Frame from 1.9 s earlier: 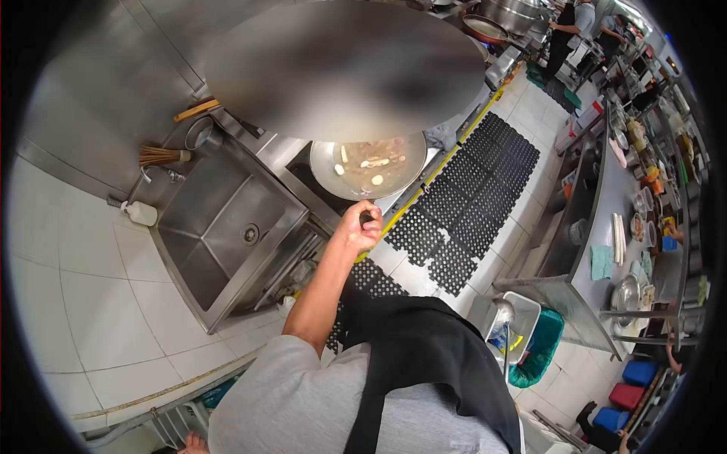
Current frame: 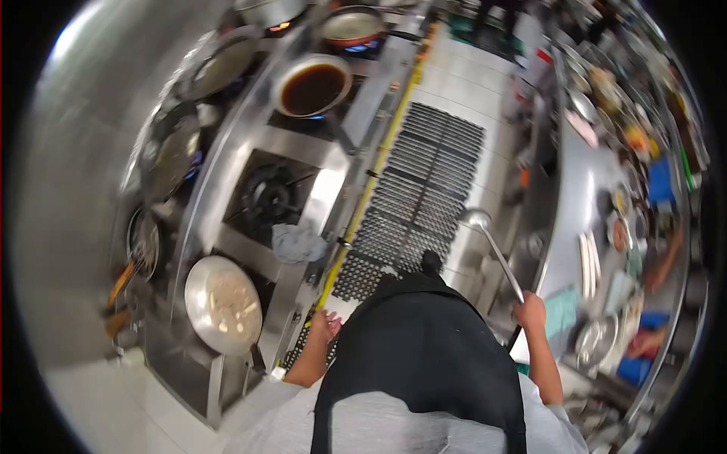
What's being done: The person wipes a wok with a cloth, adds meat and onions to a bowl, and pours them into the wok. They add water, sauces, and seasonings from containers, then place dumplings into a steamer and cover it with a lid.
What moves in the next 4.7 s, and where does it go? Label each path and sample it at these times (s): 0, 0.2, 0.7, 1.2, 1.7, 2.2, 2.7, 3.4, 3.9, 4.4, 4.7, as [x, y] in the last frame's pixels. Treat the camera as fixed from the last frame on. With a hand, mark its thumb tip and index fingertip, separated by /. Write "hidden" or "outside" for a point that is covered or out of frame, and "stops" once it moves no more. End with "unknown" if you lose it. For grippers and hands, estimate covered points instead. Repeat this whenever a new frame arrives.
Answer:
long steel ladle with wooden handle: [498, 254] [478, 228] [319, 171] [294, 152] [304, 163] stops
bunch of spring rolls: [590, 263] [590, 263] [590, 263] [590, 263] [590, 263] [590, 263] [590, 263] [590, 263] [590, 263] [585, 254] [583, 250]
left hand: [319, 307]/[329, 309] [338, 298]/[340, 297] [344, 346]/[349, 346] [251, 394]/[254, 398] [140, 270]/[141, 272] [146, 271]/[142, 270] [113, 297]/[108, 294] [174, 139]/[170, 143] [345, 245]/[347, 244] [393, 247]/[390, 246] [396, 265]/[393, 265]
right hand: [514, 304]/[521, 301] [505, 277]/[512, 275] [381, 209]/[391, 206] [324, 186]/[333, 179] [370, 204]/[369, 184] [432, 237]/[439, 220] [413, 235]/[420, 222] [472, 269]/[478, 265] [584, 289]/[599, 297] [581, 283]/[601, 271] [578, 276]/[595, 264]

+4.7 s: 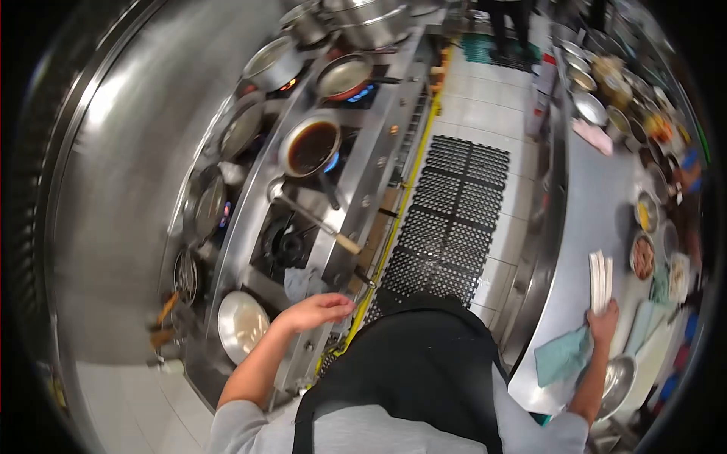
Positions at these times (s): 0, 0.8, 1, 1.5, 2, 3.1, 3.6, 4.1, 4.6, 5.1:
bunch of spring rolls: [600, 283] [601, 288] [601, 284] [607, 282] [618, 276] [188, 192] [208, 192] [210, 196] [208, 205] [208, 205]
left hand: [348, 310]/[353, 309] [342, 359]/[344, 361] [339, 364]/[341, 366] [351, 350]/[351, 353] [347, 349]/[348, 354] [359, 396]/[365, 395] [337, 396]/[345, 396] [327, 391]/[334, 392] [331, 392]/[339, 393] [333, 381]/[339, 382]
right hand: [593, 313]/[615, 298] [594, 321]/[608, 302] [595, 316]/[609, 298] [599, 313]/[608, 302] [633, 292]/[637, 276] [184, 187]/[180, 185] [207, 188]/[203, 184] [214, 191]/[210, 184] [212, 222]/[212, 217] [445, 280]/[449, 275]

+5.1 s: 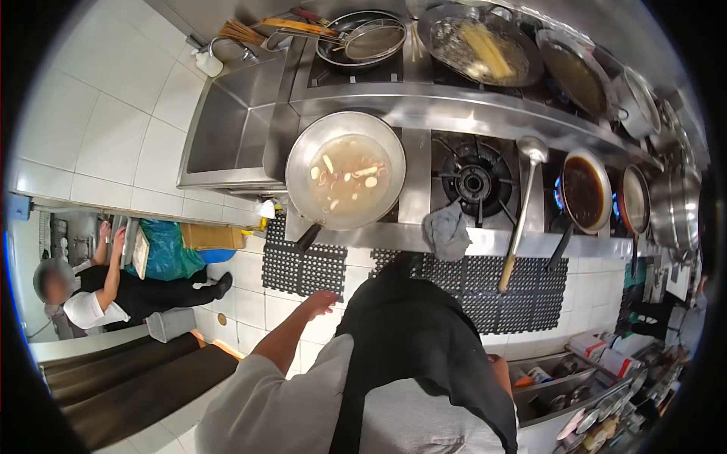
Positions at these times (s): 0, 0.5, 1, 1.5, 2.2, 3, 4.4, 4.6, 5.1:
long steel ladle with wooden handle: [523, 211] [523, 211] [520, 210] [592, 228] [611, 417] [612, 437] [613, 418] [614, 417] [621, 412]
crumpled grey cloth: [446, 232] [446, 232] [446, 232] [478, 266] hidden hidden hidden hidden hidden
small metal spoon: hidden hidden hidden hidden hidden [629, 403] [625, 405] [624, 404] [644, 405]
left hand: [338, 297]/[337, 300] [394, 307]/[392, 303] [451, 281]/[456, 265] [501, 261]/[493, 255] [628, 376]/[624, 373] [632, 408]/[630, 406] [632, 403]/[629, 402] [631, 401]/[629, 400] [647, 403]/[646, 405]
right hand: [479, 360]/[481, 357] [466, 389]/[462, 387] [504, 280]/[502, 273] [571, 331]/[567, 328] [596, 435]/[595, 430] [625, 428]/[622, 424] [642, 406]/[635, 405] stops

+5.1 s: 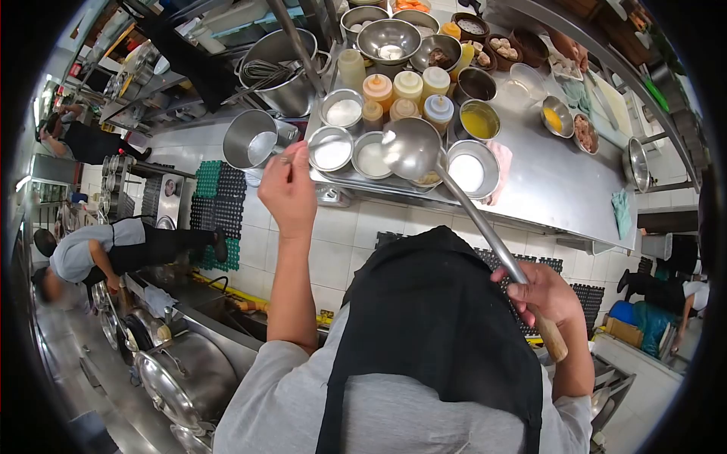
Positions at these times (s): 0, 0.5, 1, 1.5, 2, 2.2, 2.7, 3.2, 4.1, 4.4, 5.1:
long steel ladle with wooden handle: [480, 225] [519, 215] [532, 234] [531, 234] [531, 235] [533, 236] [532, 239] [517, 245] [513, 239] [509, 239] [529, 239]
small metal spoon: [315, 148] [387, 153] [420, 156] [418, 159] [402, 159] [402, 160] [400, 162] [369, 142] [360, 154] [370, 141] [403, 161]
left hand: [303, 151]/[304, 145] [377, 157]/[377, 153] [413, 159]/[413, 153] [410, 159]/[409, 155] [386, 149]/[389, 154] [387, 150]/[389, 153] [372, 152]/[376, 155] [366, 144]/[366, 139] [339, 148]/[340, 152] [344, 144]/[348, 143] [389, 152]/[390, 153]
right hand: [508, 292]/[500, 282] [541, 297]/[525, 285] [544, 312]/[534, 301] [542, 310]/[533, 300] [541, 306]/[531, 297] [542, 306]/[532, 296] [540, 309]/[531, 300] [532, 303]/[521, 297] [532, 303]/[521, 294] [525, 295]/[514, 289] [544, 298]/[532, 291]

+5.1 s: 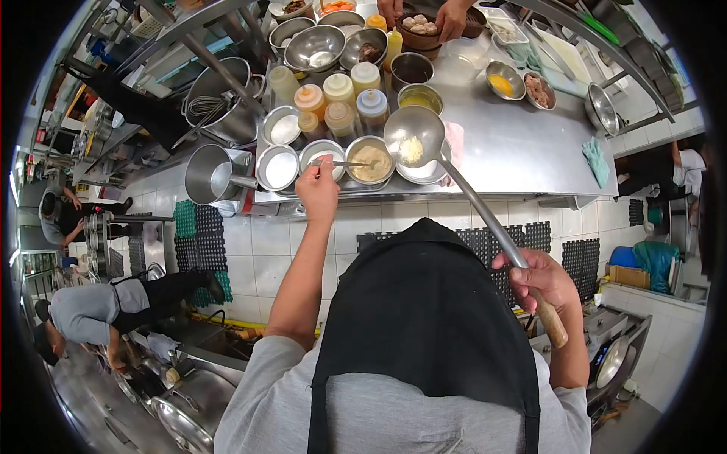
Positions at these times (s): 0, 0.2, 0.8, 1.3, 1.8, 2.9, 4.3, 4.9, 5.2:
long steel ladle with wooden handle: [483, 213] [485, 215] [456, 204] [518, 217] [571, 246] [635, 308] [618, 364] [622, 359] [632, 357]
small metal spoon: [346, 163] [336, 161] [259, 161] [269, 157] hidden hidden hidden hidden hidden
dark sauce squeeze bottle with blue-grey cap: [371, 110] [371, 110] [371, 110] [371, 110] [402, 88] [544, 156] [650, 286] [641, 334] [631, 345]
left hand: [329, 158]/[332, 159] [309, 157]/[315, 162] [241, 150]/[234, 162] [393, 121]/[371, 88] [423, 97]/[408, 61] [561, 177]/[557, 163] [649, 299]/[652, 292] [643, 332]/[645, 332] [636, 340]/[634, 346]
right hand: [512, 272]/[500, 267] [509, 274]/[500, 268] [504, 268]/[486, 265] [531, 290]/[516, 281] [568, 307]/[557, 298] [627, 328]/[624, 320] [619, 359]/[616, 358] [625, 349]/[622, 349] [636, 348]/[633, 345]

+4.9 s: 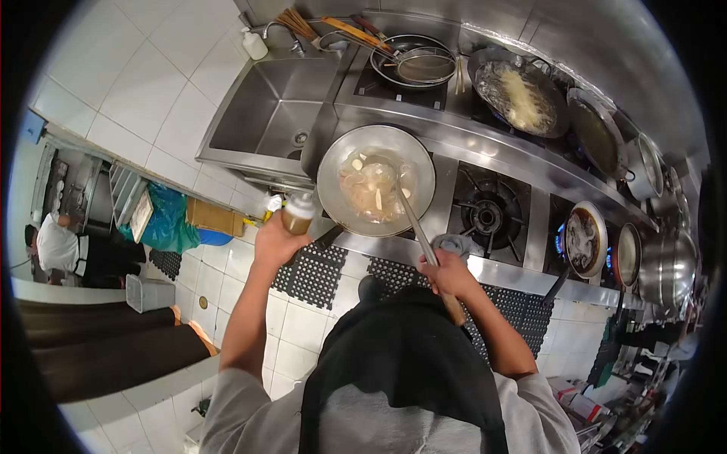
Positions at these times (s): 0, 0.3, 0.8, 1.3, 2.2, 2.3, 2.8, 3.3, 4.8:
long steel ladle with wooden handle: [417, 230] [346, 231] [354, 230] [362, 207] [368, 239] [379, 231] [310, 240] [338, 224] [610, 407]
dark sauce squeeze bottle with blue-grey cap: [298, 215] [318, 189] [316, 181] [324, 176] [323, 188] [306, 188] [275, 257] [294, 274] [587, 424]
left hand: [309, 237]/[290, 219] [312, 204]/[311, 185] [307, 192]/[311, 179] [327, 201]/[319, 173] [329, 210]/[316, 184] [320, 207]/[306, 179] [294, 273]/[280, 243] [307, 290]/[298, 262] [573, 438]/[593, 421]
right hand: [422, 265]/[424, 264] [407, 269]/[407, 271] [409, 260]/[398, 263] [414, 272]/[426, 267] [416, 280]/[429, 271] [419, 272]/[433, 264] [402, 263]/[398, 274] [421, 278]/[432, 268] [531, 441]/[533, 436]

